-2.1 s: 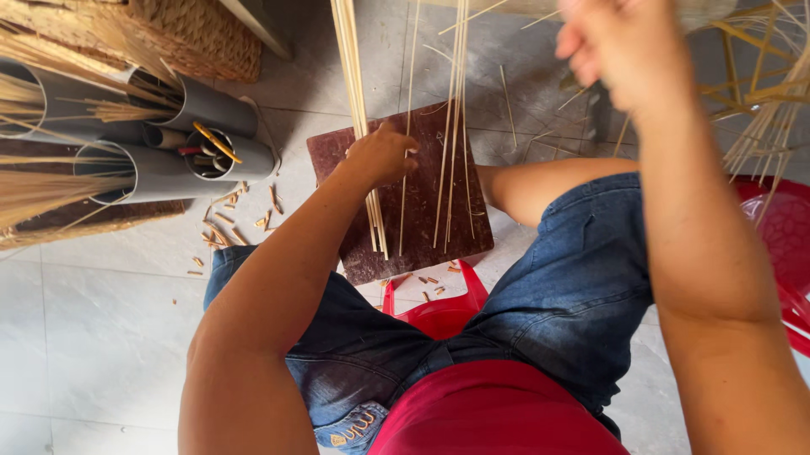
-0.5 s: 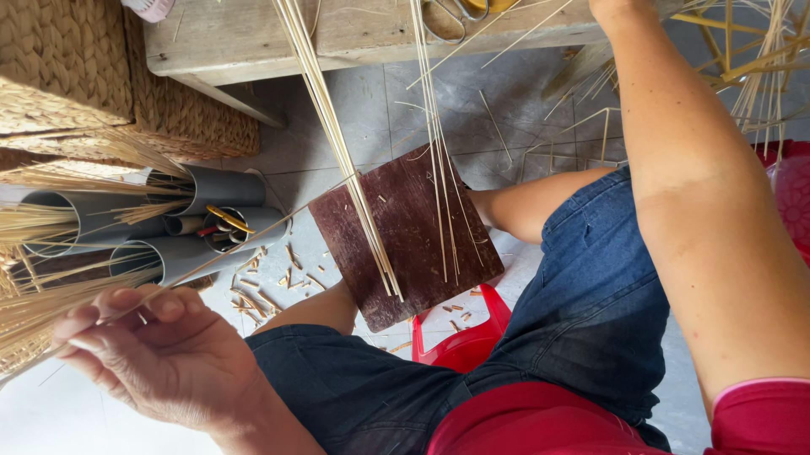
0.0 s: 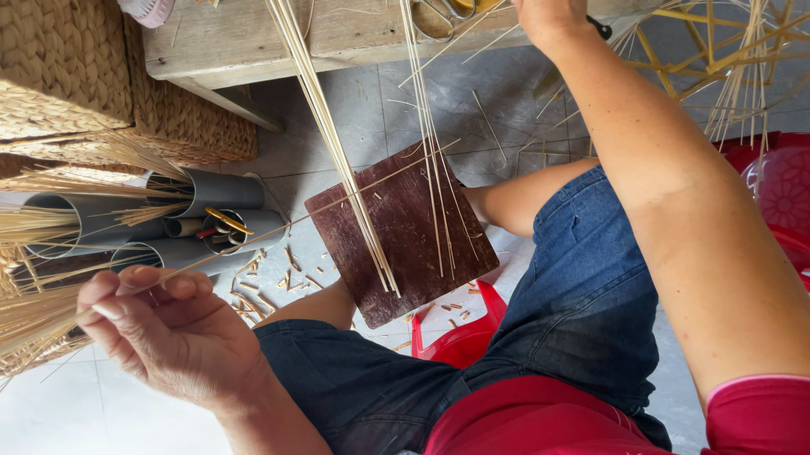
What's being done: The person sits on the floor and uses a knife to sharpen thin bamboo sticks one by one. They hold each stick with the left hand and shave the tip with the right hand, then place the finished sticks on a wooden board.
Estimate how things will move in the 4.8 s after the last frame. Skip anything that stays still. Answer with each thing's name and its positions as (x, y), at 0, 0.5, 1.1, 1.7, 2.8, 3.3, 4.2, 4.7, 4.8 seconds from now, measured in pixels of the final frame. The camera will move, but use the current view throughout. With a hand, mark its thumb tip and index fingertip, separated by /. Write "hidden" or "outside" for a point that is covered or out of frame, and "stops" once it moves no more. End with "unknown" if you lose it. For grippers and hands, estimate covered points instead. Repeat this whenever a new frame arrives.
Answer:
thin bamboo stick: (240, 243) (255, 242) (280, 212) outside outside outside outside stops
small knife with black handle: hidden (520, 1) (454, 270) (480, 343) outside outside outside outside outside
left hand: (109, 303)/(109, 291) (99, 277)/(83, 249) (306, 233)/(288, 202) unknown

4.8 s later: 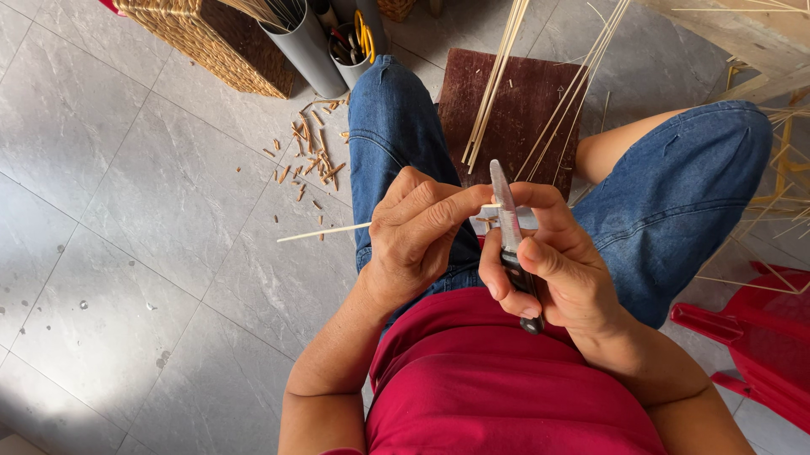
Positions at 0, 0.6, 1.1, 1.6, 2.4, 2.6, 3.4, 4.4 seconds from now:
thin bamboo stick: (390, 222) (395, 215) (491, 187) (527, 124) (542, 171) (523, 167) (544, 168) (509, 173)
small knife with black handle: (513, 246) (528, 231) (511, 221) (506, 231) (574, 171) (542, 187) (609, 138) (722, 104)
left hand: (471, 210)/(486, 188) (460, 194)/(482, 171) (445, 196)/(447, 162) (454, 245)/(464, 274) (428, 294)/(456, 292) (465, 212)/(501, 226) (452, 261)/(468, 289) (418, 286)/(435, 307)
right hand: (534, 241)/(505, 192) (551, 226)/(526, 171) (529, 226)/(507, 183) (483, 242)/(514, 193) (548, 180)/(573, 141) (522, 195)/(544, 152) (590, 146)/(619, 111) (711, 115)/(737, 67)

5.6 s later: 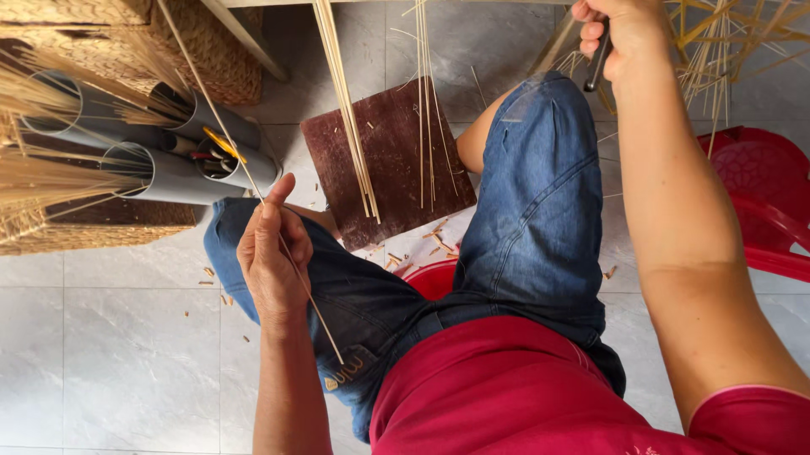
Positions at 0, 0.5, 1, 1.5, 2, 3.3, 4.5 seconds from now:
thin bamboo stick: (251, 181) (285, 157) (316, 157) (396, 197) (376, 241) (346, 365) (351, 349)
small knife with black handle: (604, 32) (565, 57) (518, 88) (461, 125) (442, 163) (407, 327) (413, 326)
left hand: (267, 207)/(292, 188) (290, 204)/(316, 189) (319, 203)/(344, 190) (371, 288)/(391, 273) (306, 393)/(312, 370) (362, 302)/(345, 291) (372, 300)/(349, 292)

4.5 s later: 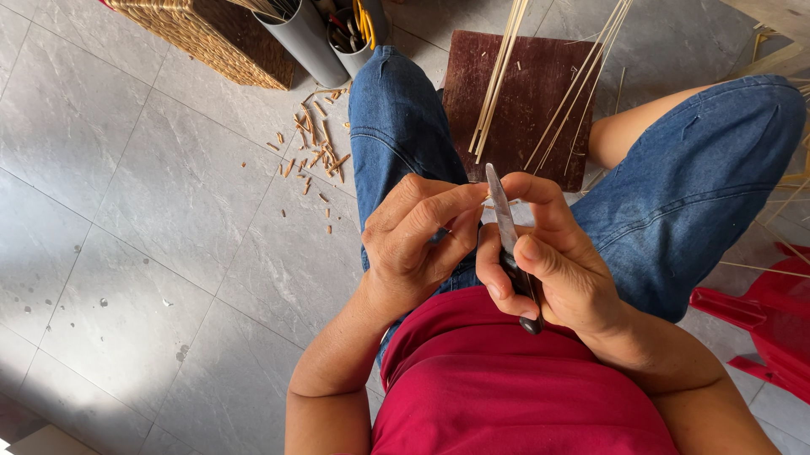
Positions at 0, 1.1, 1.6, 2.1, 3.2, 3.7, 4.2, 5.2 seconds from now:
thin bamboo stick: (443, 240) (448, 236) (445, 240) (426, 250) (405, 219) (406, 146) (433, 178) (561, 135)
small knife with black handle: (511, 249) (513, 247) (515, 241) (503, 238) (468, 234) (443, 247) (482, 212) (670, 127)
left hand: (482, 208)/(481, 184) (495, 215)/(489, 190) (479, 199)/(480, 182) (477, 207)/(480, 188) (507, 72)/(470, 87) outside/(396, 5) unknown
right hand: (529, 239)/(499, 185) (531, 237)/(501, 194) (528, 228)/(495, 180) (524, 216)/(492, 176) (455, 203)/(424, 170) (431, 224)/(401, 199) (477, 191)/(444, 162) (694, 101)/(670, 78)

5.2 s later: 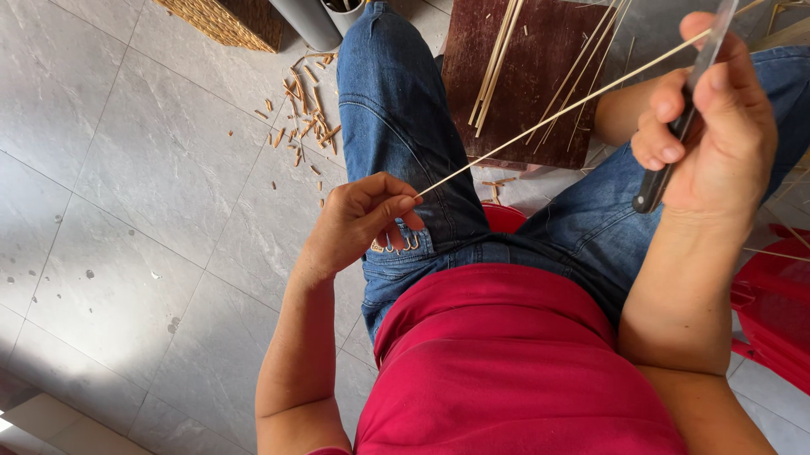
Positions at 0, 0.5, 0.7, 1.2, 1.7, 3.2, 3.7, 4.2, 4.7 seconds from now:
thin bamboo stick: (570, 107) (547, 115) (533, 117) (542, 111) (600, 131) (608, 145) (593, 145) (580, 156) (591, 155)
small knife with black handle: (687, 101) (584, 147) (577, 143) (554, 161) (515, 202) (563, 192) (526, 208) (548, 200) (544, 205)
left hand: (409, 195)/(416, 199) (445, 205)/(451, 196) (435, 207)/(438, 189) (439, 207)/(443, 189) (454, 210)/(461, 182) (459, 233)/(462, 224) (475, 225)/(474, 225) (455, 245)/(453, 244) (475, 230)/(482, 222)
right hand: (716, 73)/(691, 47) (581, 133)/(555, 108) (585, 127)/(561, 91) (556, 155)/(540, 104) (498, 198)/(486, 168) (547, 194)/(547, 169) (519, 207)/(515, 192) (547, 190)/(545, 179) (533, 203)/(532, 186)

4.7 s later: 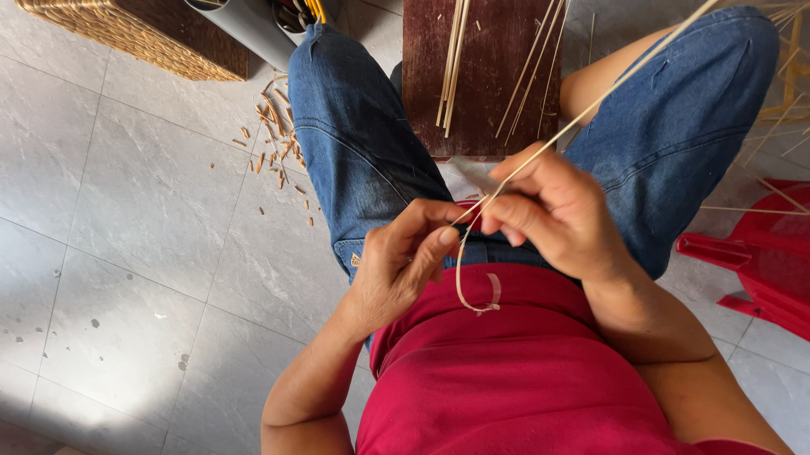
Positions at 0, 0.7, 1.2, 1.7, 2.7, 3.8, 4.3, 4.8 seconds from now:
thin bamboo stick: (551, 143) (524, 162) (537, 167) (512, 165) (441, 113) (536, 136) (531, 137) (536, 143)
small knife with black handle: (513, 198) (527, 187) (589, 143) (525, 176) (582, 151) (500, 218) (495, 229) (511, 215)
left hand: (450, 233)/(456, 223) (437, 244)/(433, 248) (417, 258)/(416, 263) (469, 207)/(477, 205) (413, 198)/(424, 191) (445, 226)/(451, 232) (442, 231)/(451, 231) (436, 244)/(442, 249)
right hand: (501, 198)/(498, 181) (517, 184)/(509, 173) (574, 137)/(569, 135) (509, 180)/(503, 173) (555, 143)/(538, 140) (485, 216)/(465, 201) (488, 222)/(466, 200) (509, 201)/(483, 194)

